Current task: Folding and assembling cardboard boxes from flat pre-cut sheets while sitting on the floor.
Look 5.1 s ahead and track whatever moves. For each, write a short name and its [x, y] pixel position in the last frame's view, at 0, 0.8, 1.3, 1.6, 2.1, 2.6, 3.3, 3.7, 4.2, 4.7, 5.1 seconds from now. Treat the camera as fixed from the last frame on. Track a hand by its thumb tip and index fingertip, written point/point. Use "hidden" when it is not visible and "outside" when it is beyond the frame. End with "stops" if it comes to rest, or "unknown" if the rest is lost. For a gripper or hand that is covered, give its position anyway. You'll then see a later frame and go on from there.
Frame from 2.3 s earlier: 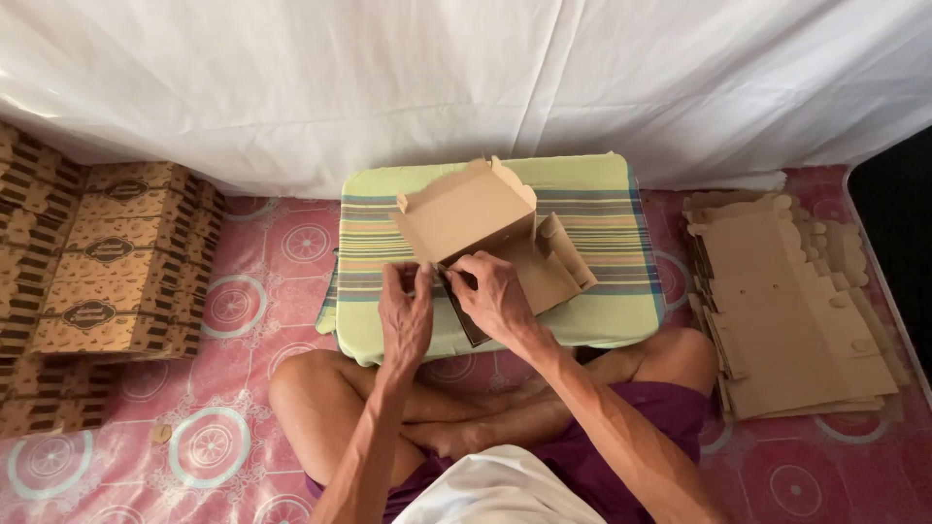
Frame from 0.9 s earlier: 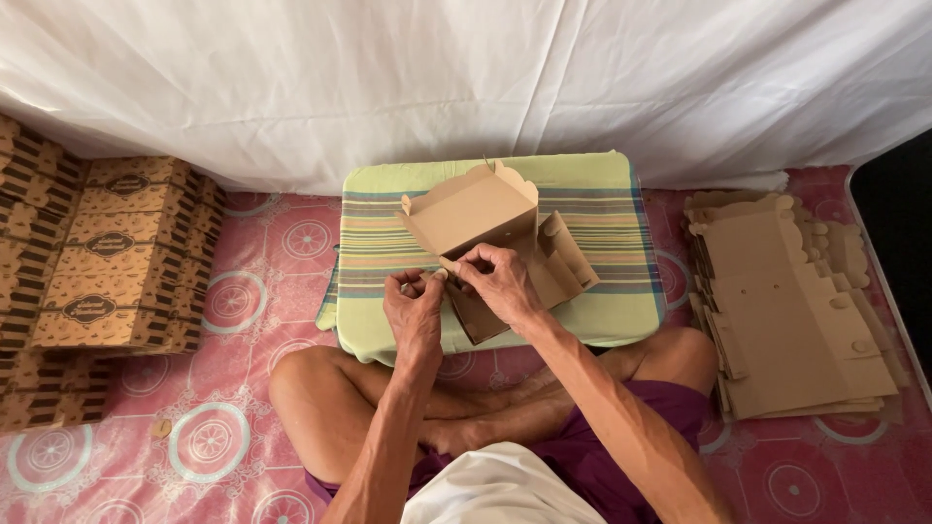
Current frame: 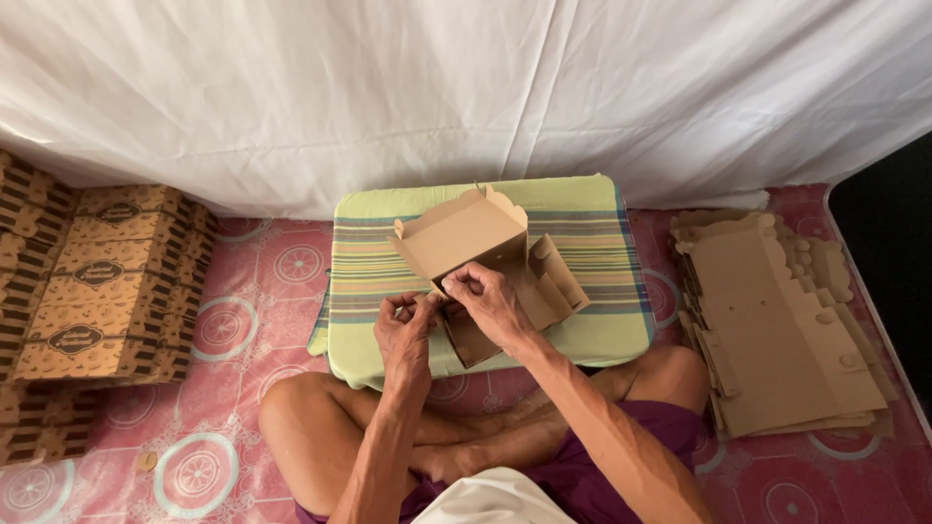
brown cardboard box with patterned lid: [489, 272] [489, 271] [482, 274] [464, 266] [457, 259] stops
left hand: [434, 295]/[421, 296] [412, 296]/[421, 304] [438, 297]/[427, 314] [408, 271]/[402, 274] [470, 288]/[453, 294] [501, 314]/[494, 327] [494, 319]/[491, 328] [492, 317]/[491, 328] [495, 314]/[494, 323] [499, 316]/[495, 323] [495, 310]/[484, 317]
right hand: [441, 286]/[441, 287] [451, 296]/[451, 304] [539, 253]/[539, 248] [547, 295]/[552, 293] [526, 308]/[523, 326] [519, 313]/[520, 325] [516, 315]/[513, 324] [509, 313]/[507, 323] [506, 313]/[504, 321] [509, 312]/[510, 320] [519, 306]/[513, 320]

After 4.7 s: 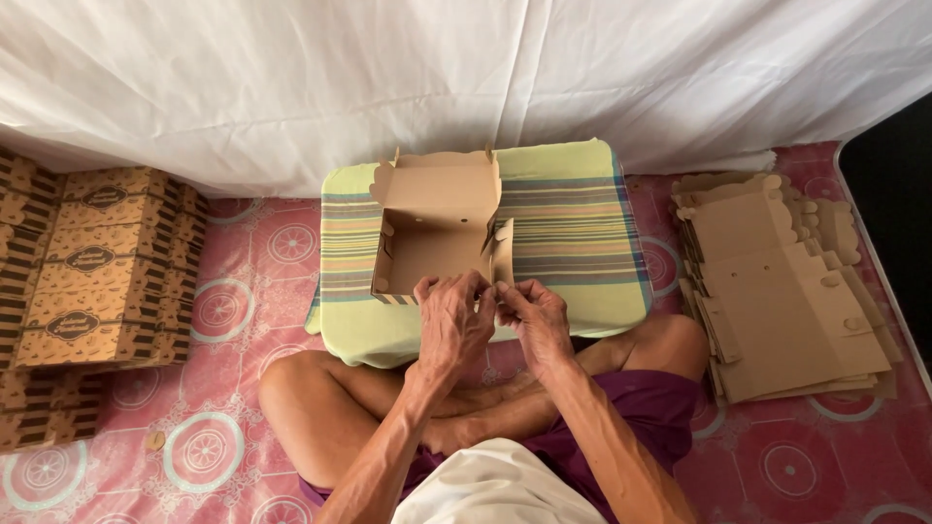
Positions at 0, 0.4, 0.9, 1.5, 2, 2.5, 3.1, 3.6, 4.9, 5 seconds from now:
left hand: [490, 292]/[486, 299] [485, 285]/[475, 293] [487, 287]/[482, 289] [492, 289]/[483, 291] [487, 288]/[486, 299] [491, 216]/[480, 225] [477, 239]/[474, 244] [478, 241]/[475, 246] [482, 247]/[474, 251] [478, 250]/[475, 254]
right hand: [502, 287]/[503, 295] [511, 281]/[505, 295] [510, 285]/[502, 299] [509, 297]/[498, 282] [496, 301]/[497, 276] [495, 235]/[509, 220] [503, 242]/[505, 231] [495, 239]/[509, 231] [490, 242]/[500, 235] [490, 242]/[499, 234]

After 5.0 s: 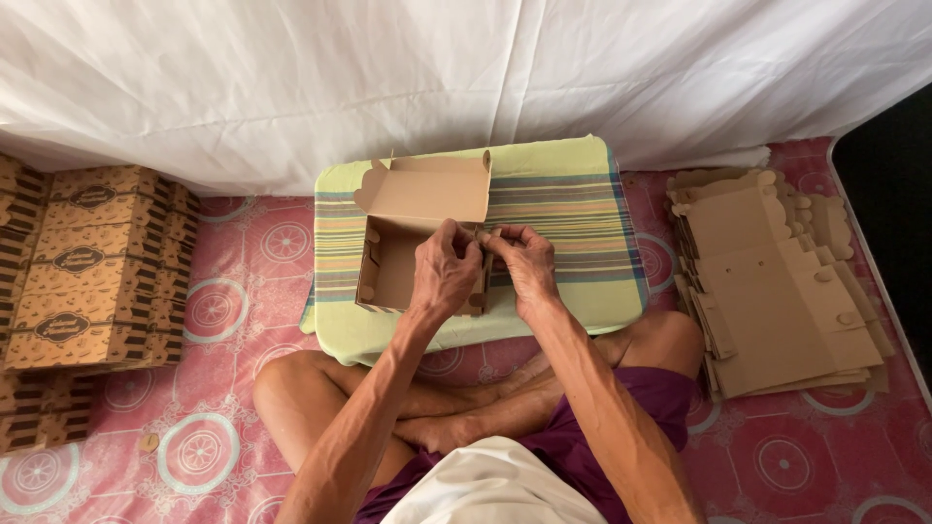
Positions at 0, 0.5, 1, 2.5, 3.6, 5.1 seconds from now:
brown cardboard box with patterned lid: [422, 236] [420, 237] [423, 236] [423, 238] [447, 218] [455, 217]
left hand: [472, 246]/[469, 251] [472, 246]/[472, 247] [476, 247]/[476, 248] [462, 244]/[460, 255] [443, 300]/[446, 302] [428, 306]/[438, 306]
right hand: [484, 239]/[493, 231] [489, 241]/[496, 231] [490, 240]/[498, 230] [497, 250]/[469, 240] [486, 252]/[489, 260] [495, 259]/[488, 262]

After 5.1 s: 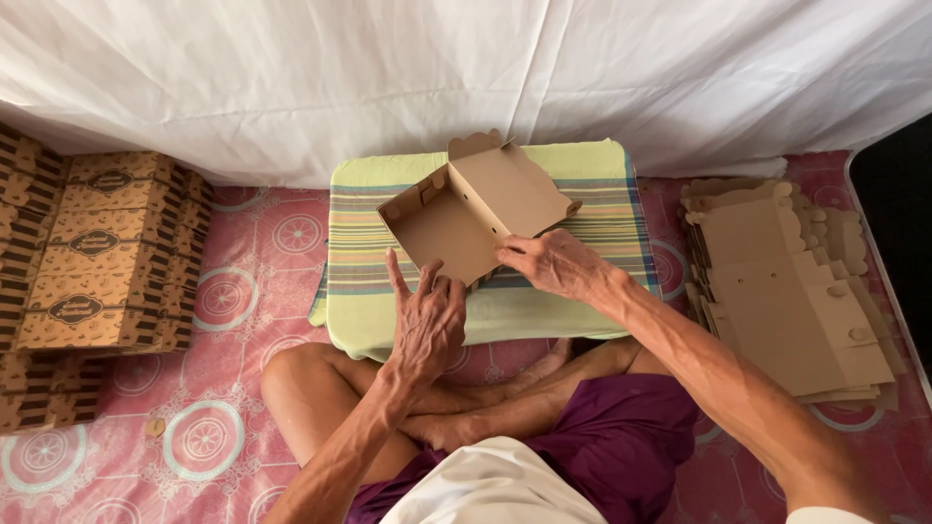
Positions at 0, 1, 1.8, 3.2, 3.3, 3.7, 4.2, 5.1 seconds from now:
brown cardboard box with patterned lid: [475, 213] [498, 220] [507, 221] [500, 217] [499, 218] [492, 219] [478, 243] [478, 234]
left hand: [444, 299]/[454, 300] [448, 264]/[429, 275] [457, 230]/[444, 243] [451, 236]/[443, 240] [449, 236]/[441, 241] [448, 239]/[437, 243] [432, 211]/[405, 216] [404, 203]/[404, 146]
right hand: [512, 256]/[505, 259] [570, 217]/[533, 212] [443, 295]/[467, 290] [462, 273]/[467, 286] [460, 275]/[466, 286] [456, 295]/[477, 283] [551, 192]/[571, 185] [550, 205]/[549, 191]

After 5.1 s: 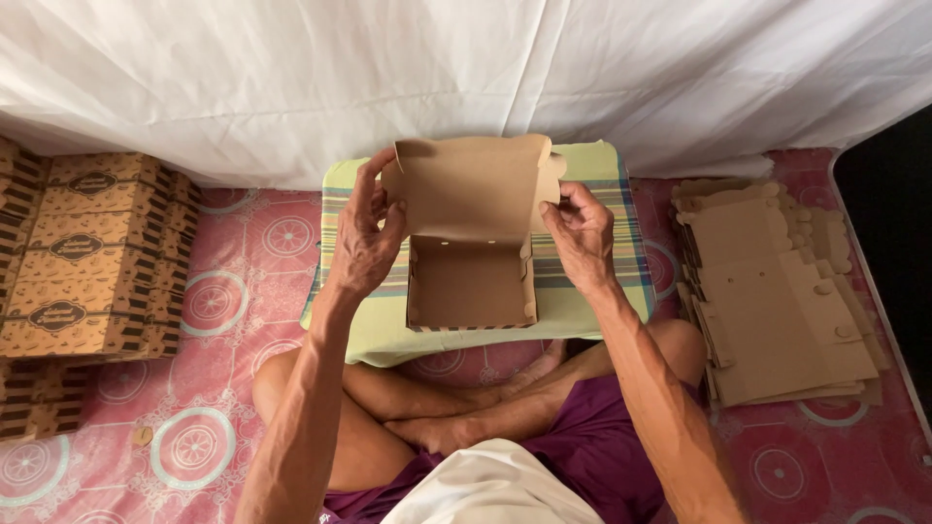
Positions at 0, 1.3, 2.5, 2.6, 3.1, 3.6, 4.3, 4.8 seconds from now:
brown cardboard box with patterned lid: [470, 239] [501, 224] [509, 231] stops
left hand: [395, 209]/[394, 152] [416, 237]/[444, 208] [442, 234]/[442, 235] [446, 237]/[443, 237] stops
right hand: [542, 208]/[541, 194] [439, 253]/[455, 230] [461, 238]/[463, 245] [460, 241]/[464, 246] [458, 245]/[463, 242] [461, 244]/[464, 243] [459, 240]/[461, 236] [458, 248]/[464, 250]

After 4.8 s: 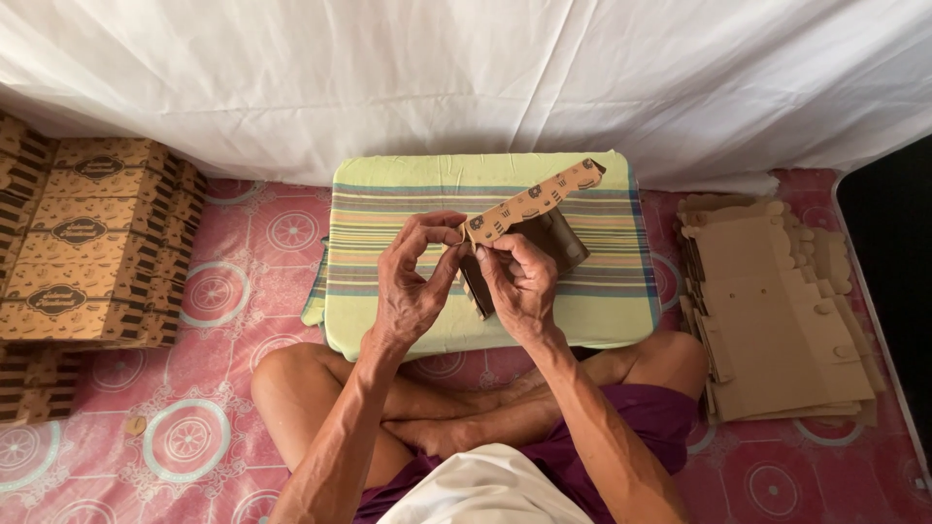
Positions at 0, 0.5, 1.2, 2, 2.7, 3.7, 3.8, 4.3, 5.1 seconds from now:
left hand: [466, 242]/[462, 245] [463, 244]/[465, 243] [460, 251]/[463, 249] [461, 249]/[463, 250] [463, 256]/[466, 249] [465, 255]/[459, 244] [459, 254]/[451, 233] [437, 255]/[448, 236] [463, 263]/[452, 223]
right hand: [474, 249]/[479, 252] [466, 252]/[475, 251] [477, 260]/[484, 260] [470, 259]/[470, 255] [476, 250]/[481, 261] [485, 261]/[476, 267] [452, 270]/[471, 266] [463, 249]/[472, 270] [451, 262]/[472, 268]

